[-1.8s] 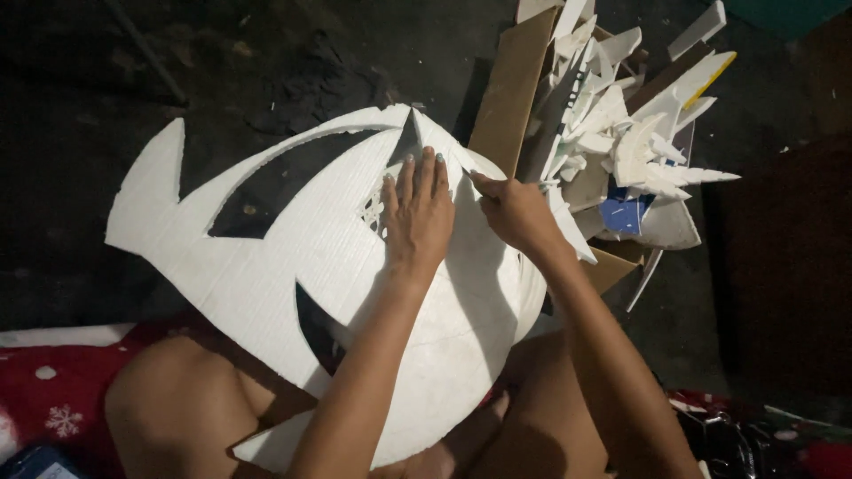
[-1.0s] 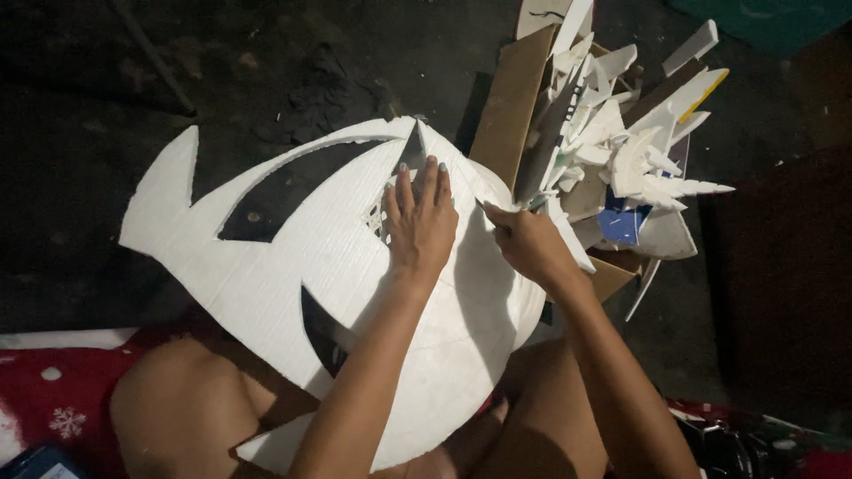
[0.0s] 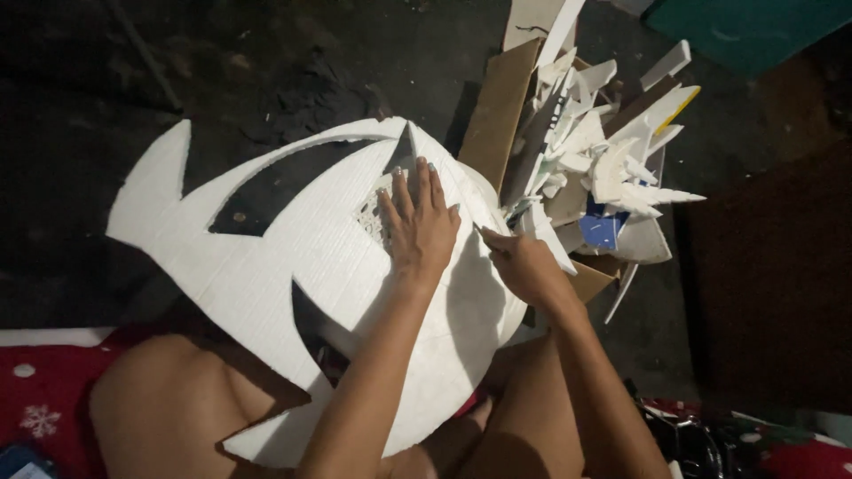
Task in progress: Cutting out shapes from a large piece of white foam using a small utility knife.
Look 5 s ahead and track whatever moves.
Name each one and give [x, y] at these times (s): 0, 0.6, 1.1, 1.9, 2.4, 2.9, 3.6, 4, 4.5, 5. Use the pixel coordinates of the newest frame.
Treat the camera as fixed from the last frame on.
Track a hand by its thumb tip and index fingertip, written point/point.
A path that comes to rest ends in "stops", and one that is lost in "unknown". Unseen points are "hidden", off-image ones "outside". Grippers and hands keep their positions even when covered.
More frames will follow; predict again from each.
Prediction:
large white foam cutout: [329, 262] [331, 259] [333, 260] [344, 275] [360, 248] [358, 246] [358, 250] [360, 248] [362, 252] [364, 254]
green utility knife: [482, 232] [487, 245] [492, 255] [506, 253] [518, 229] [520, 237] [521, 253] [520, 263] [521, 274] [523, 279]
left hand: [453, 206]/[432, 170] [454, 205]/[432, 168] [457, 207]/[435, 169] [474, 201]/[453, 166] [496, 213]/[492, 182] [494, 210]/[488, 181] [491, 215]/[490, 183] stops
right hand: [495, 257]/[484, 239] [499, 272]/[489, 253] [504, 282]/[495, 265] [520, 272]/[512, 258] [525, 253]/[515, 231] [529, 262]/[518, 244] [527, 285]/[522, 262] [523, 289]/[520, 272] [523, 305]/[519, 284] [529, 313]/[523, 291]

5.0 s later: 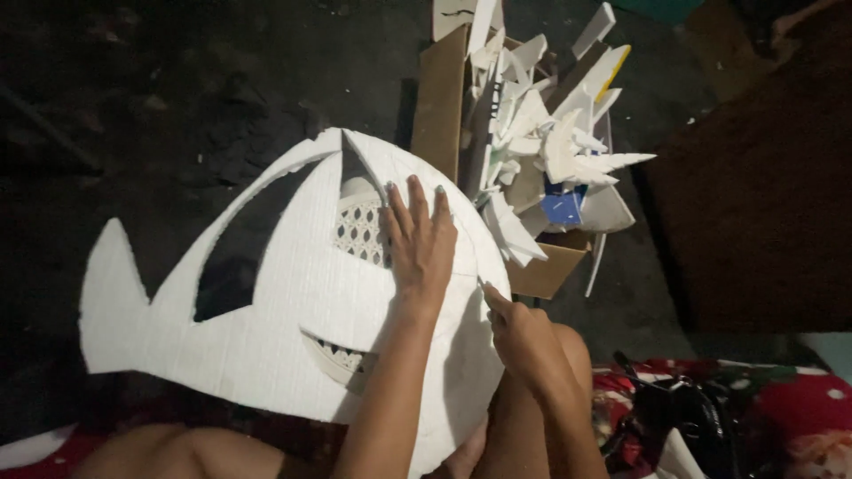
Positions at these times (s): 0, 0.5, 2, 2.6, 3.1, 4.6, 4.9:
large white foam cutout: [315, 293] [305, 280] [268, 322] [255, 333] [187, 331] [230, 339] [231, 340]
green utility knife: [486, 287] [540, 286] hidden hidden [442, 277] [407, 272] [406, 275]
left hand: [446, 226]/[440, 194] [440, 208]/[434, 180] [454, 264]/[433, 255] [445, 241]/[440, 258] [386, 232]/[349, 226] [377, 257]/[356, 247] [378, 257]/[356, 248]
right hand: [499, 321]/[490, 296] [537, 320]/[549, 269] [473, 260]/[478, 257] [468, 267]/[468, 267] [494, 244]/[480, 243] [412, 314]/[409, 271] [409, 318]/[406, 274]

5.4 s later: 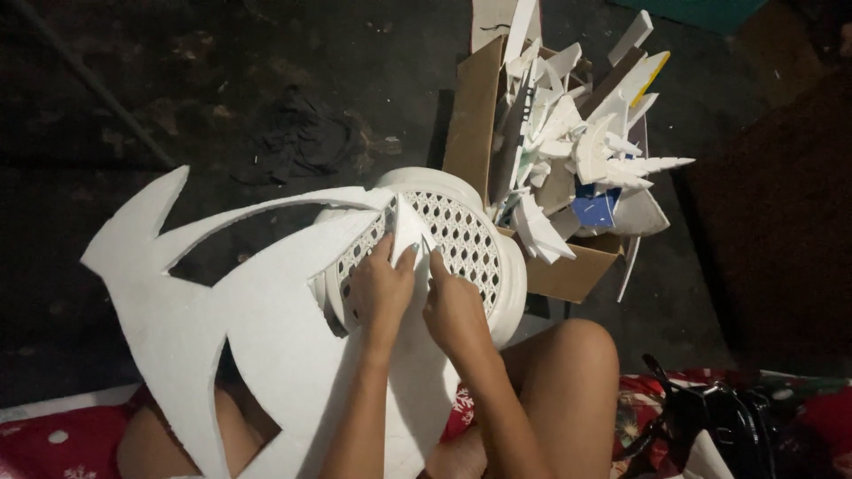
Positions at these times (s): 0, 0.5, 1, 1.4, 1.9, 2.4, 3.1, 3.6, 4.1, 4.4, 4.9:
large white foam cutout: [282, 321] [283, 323] [280, 325] [279, 325] [283, 326] [284, 318] [283, 324] [295, 295] [298, 298] [299, 300] [309, 302]
green utility knife: [431, 253] [429, 252] [430, 259] [431, 275] [467, 247] hidden hidden hidden hidden hidden hidden
small curved triangular foam piece: hidden hidden hidden hidden hidden hidden [436, 305] [449, 277] [430, 267] [431, 275] [427, 262]
left hand: [410, 251]/[391, 242] [407, 249]/[388, 239] [406, 247]/[388, 240] [403, 246]/[388, 238] [406, 239]/[385, 238] [411, 233]/[400, 232] [416, 237]/[402, 233] [422, 253]/[417, 258] [404, 223]/[386, 227] [401, 223]/[382, 224] [388, 223]/[377, 222]
right hand: [435, 293]/[436, 254] [438, 287]/[433, 255] [437, 293]/[430, 262] [441, 306]/[432, 277] [476, 293]/[478, 239] [437, 241]/[433, 243] [436, 251]/[434, 250] [462, 232]/[457, 232] [466, 272]/[459, 267] [468, 274]/[459, 274] [471, 274]/[467, 274]

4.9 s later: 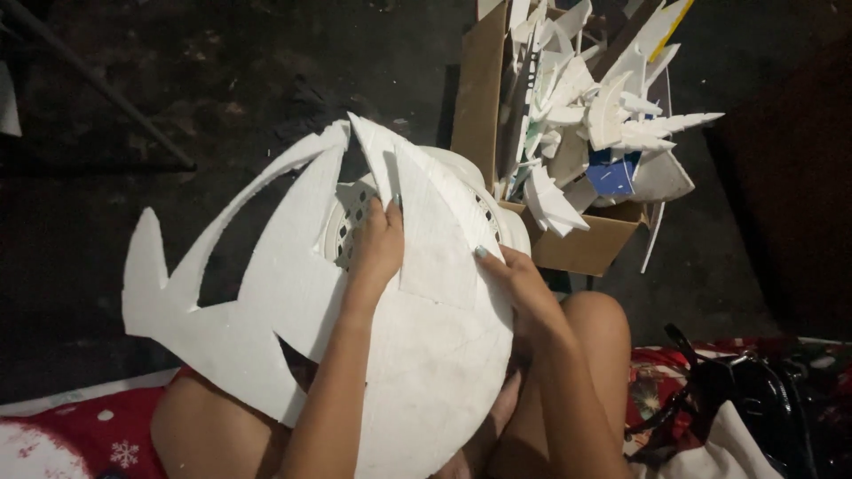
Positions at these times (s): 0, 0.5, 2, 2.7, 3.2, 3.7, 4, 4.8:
large white foam cutout: [317, 290] [316, 296] [309, 282] [327, 275] [311, 262] [326, 268] [335, 271] [350, 206]
green utility knife: hidden hidden [444, 234] [444, 234] [444, 234] [448, 218] [474, 233] [459, 292]
small curved triangular foam piece: [434, 242] [430, 240] [611, 190] hidden hidden hidden hidden hidden
left hand: [388, 205]/[380, 205] [394, 209]/[377, 208] [400, 216]/[381, 185] [352, 329]/[343, 296] [388, 382]/[375, 339] [303, 393]/[247, 358] [351, 421]/[297, 352] [446, 358]/[421, 301]
right hand: [480, 253]/[478, 252] [464, 246]/[474, 222] [640, 207]/[640, 194] [607, 198]/[606, 190] [489, 236]/[478, 220] [461, 232]/[467, 221] [473, 225]/[482, 218] [474, 327]/[464, 295]

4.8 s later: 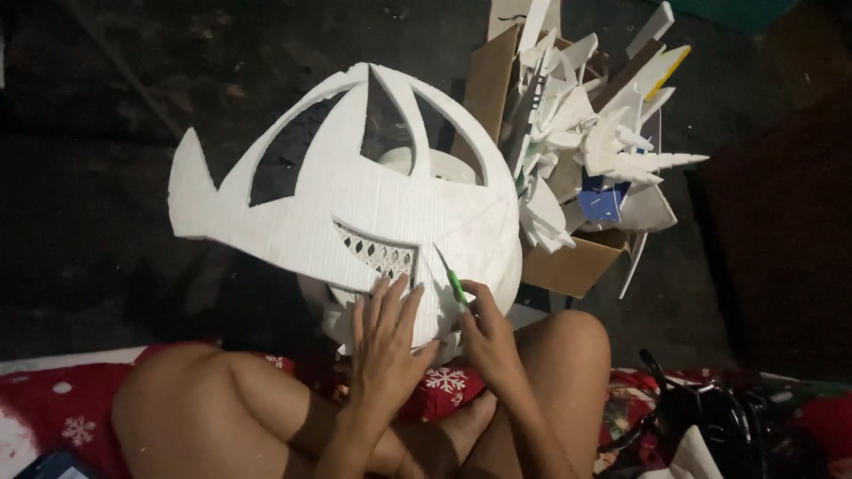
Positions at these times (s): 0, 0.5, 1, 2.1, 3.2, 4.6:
green utility knife: [454, 282] [441, 277] [442, 274] [444, 283] [448, 305] [471, 333]
left hand: [434, 345]/[416, 287] [427, 342]/[423, 291] [412, 335]/[425, 296] [405, 350]/[427, 306] [418, 344]/[427, 301] [443, 341]/[434, 300]
right hand: [464, 316]/[457, 286] [460, 316]/[450, 276] [458, 322]/[453, 277] [462, 321]/[452, 288] [468, 349]/[457, 307] [496, 384]/[481, 335]

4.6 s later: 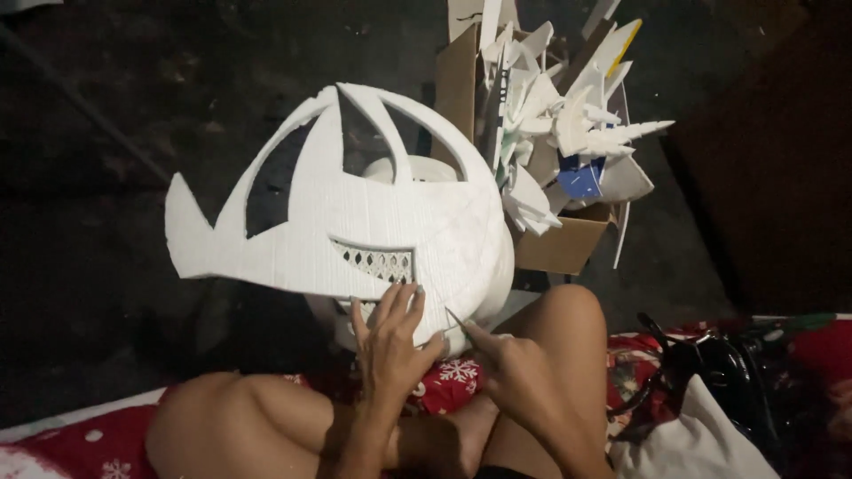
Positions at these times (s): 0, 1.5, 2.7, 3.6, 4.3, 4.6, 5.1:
large white foam cutout: [343, 208] [310, 273] stops
green utility knife: [461, 323] [421, 176] [426, 192] [439, 212] [446, 224] [449, 227] [450, 233]
left hand: [437, 336]/[422, 298] [402, 196]/[403, 179] [402, 202]/[403, 185] [401, 203]/[404, 186] [399, 201]/[402, 186] [399, 201]/[402, 185] [419, 205]/[404, 184]
right hand: [491, 368]/[471, 324] [443, 201]/[427, 185] [446, 214]/[433, 196] [460, 236]/[447, 217] [464, 247]/[453, 229] [465, 251]/[454, 232] [464, 255]/[458, 241]

